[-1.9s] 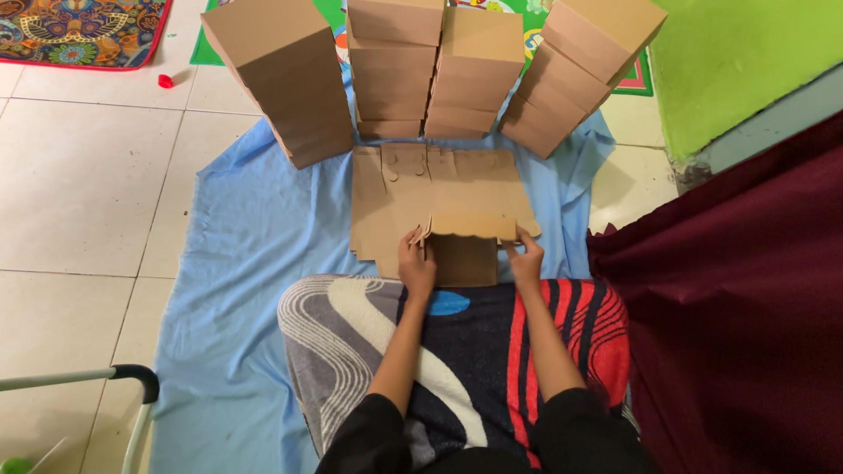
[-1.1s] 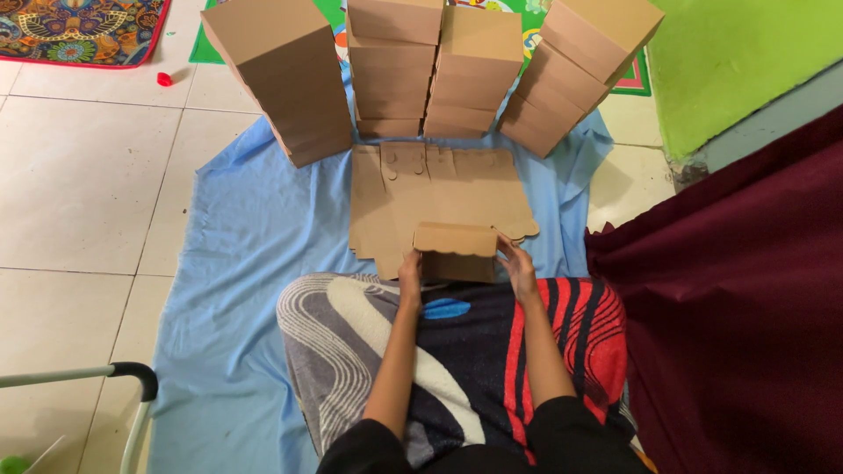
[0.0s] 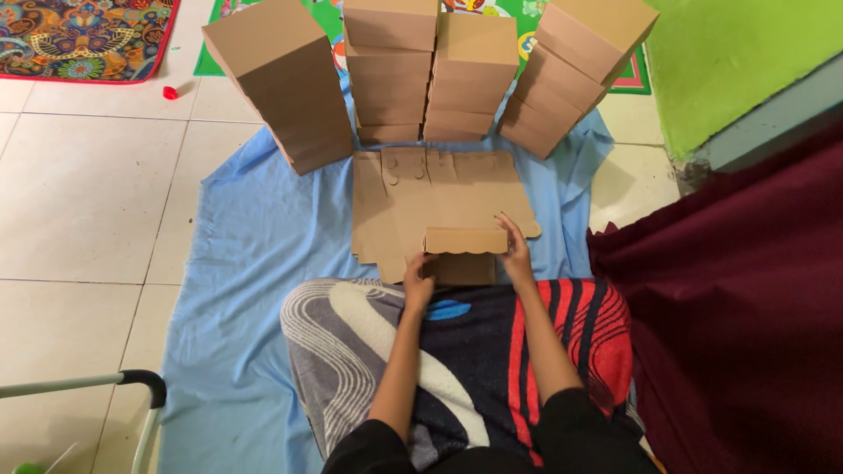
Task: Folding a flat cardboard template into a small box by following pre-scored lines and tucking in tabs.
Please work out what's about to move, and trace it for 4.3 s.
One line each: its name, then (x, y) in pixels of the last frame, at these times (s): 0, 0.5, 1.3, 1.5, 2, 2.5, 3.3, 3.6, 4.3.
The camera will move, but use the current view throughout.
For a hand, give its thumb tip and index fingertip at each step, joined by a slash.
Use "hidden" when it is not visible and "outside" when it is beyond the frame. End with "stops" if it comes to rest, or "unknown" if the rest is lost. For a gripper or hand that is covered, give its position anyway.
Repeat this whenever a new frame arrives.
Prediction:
small brown cardboard box: (464, 252) (457, 238) (452, 226) (450, 227) (449, 212) (451, 193) (450, 196) (450, 200) (452, 202)
left hand: (434, 280)/(435, 255) (427, 277)/(418, 244) (420, 228)/(413, 210) (405, 223)/(411, 213) (399, 213)/(407, 207) (422, 204)/(411, 200) (423, 214)/(414, 204) (422, 218)/(413, 206) (429, 217)/(420, 201)
right hand: (493, 251)/(502, 212) (494, 227)/(497, 196) (496, 215)/(498, 198) (496, 214)/(498, 193) (491, 229)/(471, 208) (486, 205)/(487, 195) (485, 211)/(489, 197) (485, 215)/(489, 199) (484, 220)/(485, 209)

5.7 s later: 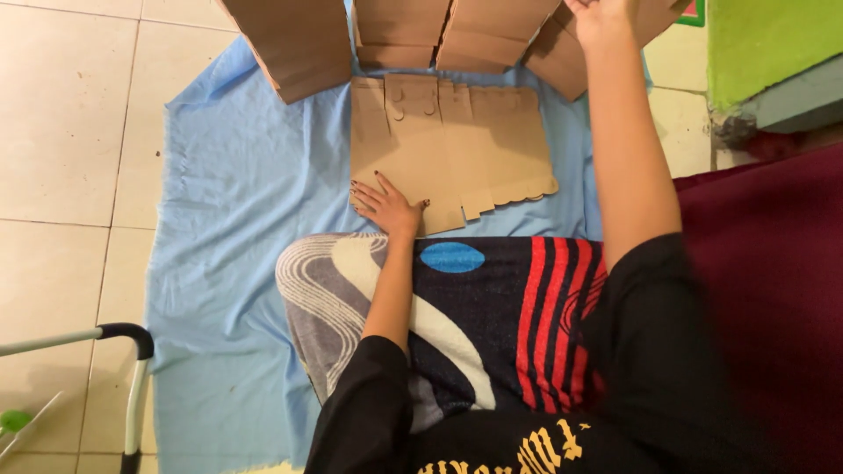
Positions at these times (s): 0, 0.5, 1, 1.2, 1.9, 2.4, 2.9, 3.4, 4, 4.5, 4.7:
scalloped cardboard box template: (450, 151) (450, 151) (450, 151) (450, 151) (482, 172) (562, 226) (558, 292) (438, 197) (432, 173) (431, 179) (430, 179)
left hand: (424, 205)/(376, 174) (424, 204)/(375, 174) (422, 204)/(377, 172) (421, 204)/(379, 174) (421, 198)/(419, 173) (439, 239)/(458, 233) (428, 247)/(429, 245) (436, 235)/(427, 223) (451, 238)/(443, 236) (460, 236)/(443, 239) (468, 243)/(449, 219)

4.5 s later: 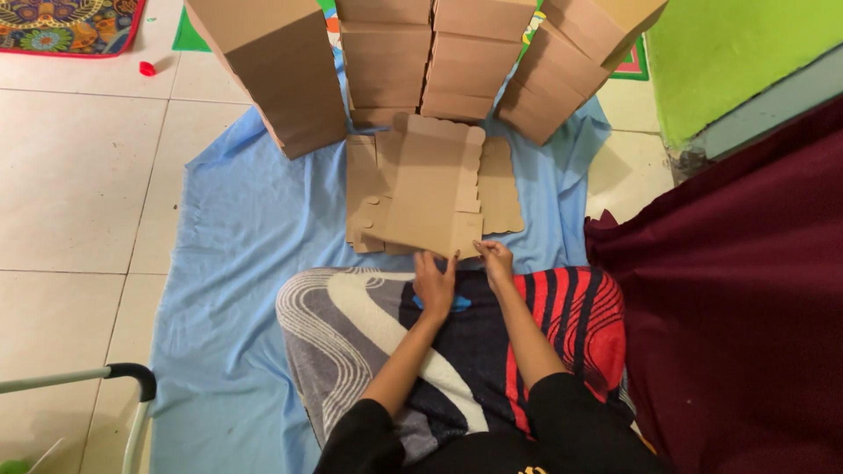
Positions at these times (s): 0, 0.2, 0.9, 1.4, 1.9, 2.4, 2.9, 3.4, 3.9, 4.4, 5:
left hand: (457, 256)/(442, 259) (464, 259)/(445, 235) (450, 254)/(453, 249) (456, 270)/(466, 248) (460, 262)/(470, 246) (457, 262)/(468, 246) (459, 261)/(467, 247) (461, 254)/(460, 245) stops
right hand: (476, 242)/(481, 241) (473, 246)/(477, 244) (464, 251)/(465, 250) (474, 245)/(475, 244) stops

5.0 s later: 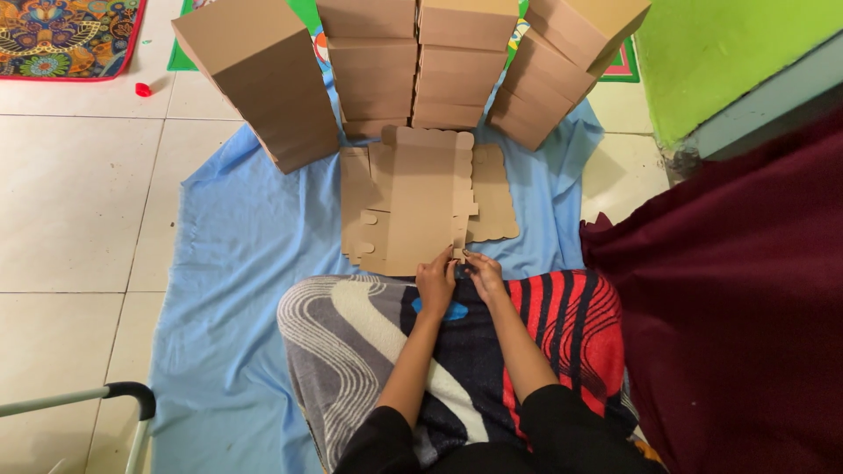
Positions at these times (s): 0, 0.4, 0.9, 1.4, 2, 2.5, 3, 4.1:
scalloped cardboard box template: (420, 204) (421, 204) (420, 202) (420, 203) (423, 208) (461, 201) (463, 202) (472, 201)
left hand: (456, 262)/(452, 247) (456, 262)/(453, 248) (458, 262)/(455, 252) (464, 266)/(457, 257) (407, 256)/(405, 247) (402, 252)/(405, 253) (410, 255)/(407, 256) (425, 256)/(427, 258)
right hand: (466, 256)/(467, 252) (463, 255)/(464, 252) (462, 256)/(463, 252) (460, 257)/(460, 253) (468, 256)/(475, 261) (504, 246)/(511, 252) (502, 246)/(510, 249) (456, 260)/(453, 262)

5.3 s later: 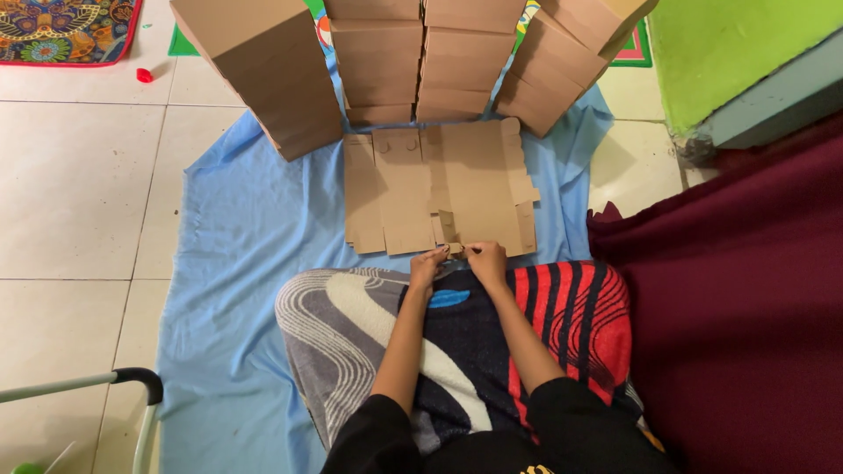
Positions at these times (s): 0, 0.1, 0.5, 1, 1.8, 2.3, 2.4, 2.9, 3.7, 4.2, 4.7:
scalloped cardboard box template: (481, 190) (481, 191) (482, 191) (485, 194) (483, 193) (483, 192) (484, 193) (487, 194) (480, 194) (483, 216) (467, 213)
left hand: (446, 253)/(446, 251) (447, 252)/(445, 249) (448, 250)/(447, 249) (446, 248)/(444, 247) (449, 248)/(446, 247) (453, 249)/(447, 245) (453, 249)/(446, 244) (459, 252)/(449, 244) (452, 257)/(446, 242) (433, 255)/(442, 239) (460, 249)/(458, 234)
right hand: (469, 249)/(467, 245) (469, 248)/(467, 245) (467, 246)/(465, 243) (467, 245)/(466, 243) (462, 244)/(464, 238) (462, 235)/(466, 236) (462, 232)/(467, 235) (459, 228)/(464, 235) (515, 239)/(523, 222) (509, 240)/(521, 227) (497, 237)/(503, 227)

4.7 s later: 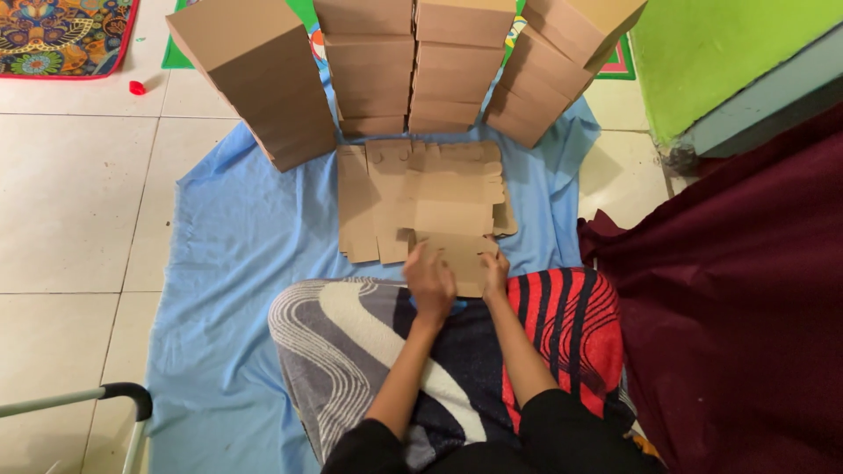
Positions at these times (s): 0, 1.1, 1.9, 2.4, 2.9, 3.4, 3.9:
left hand: (445, 260)/(442, 246) (479, 249)/(480, 239) (468, 259)/(472, 253) (471, 263)/(472, 260) (478, 258)/(468, 246) (474, 257)/(474, 253) (473, 258)/(474, 252)
right hand: (484, 248)/(490, 238) (485, 247)/(488, 244) (481, 252)/(482, 254) stops

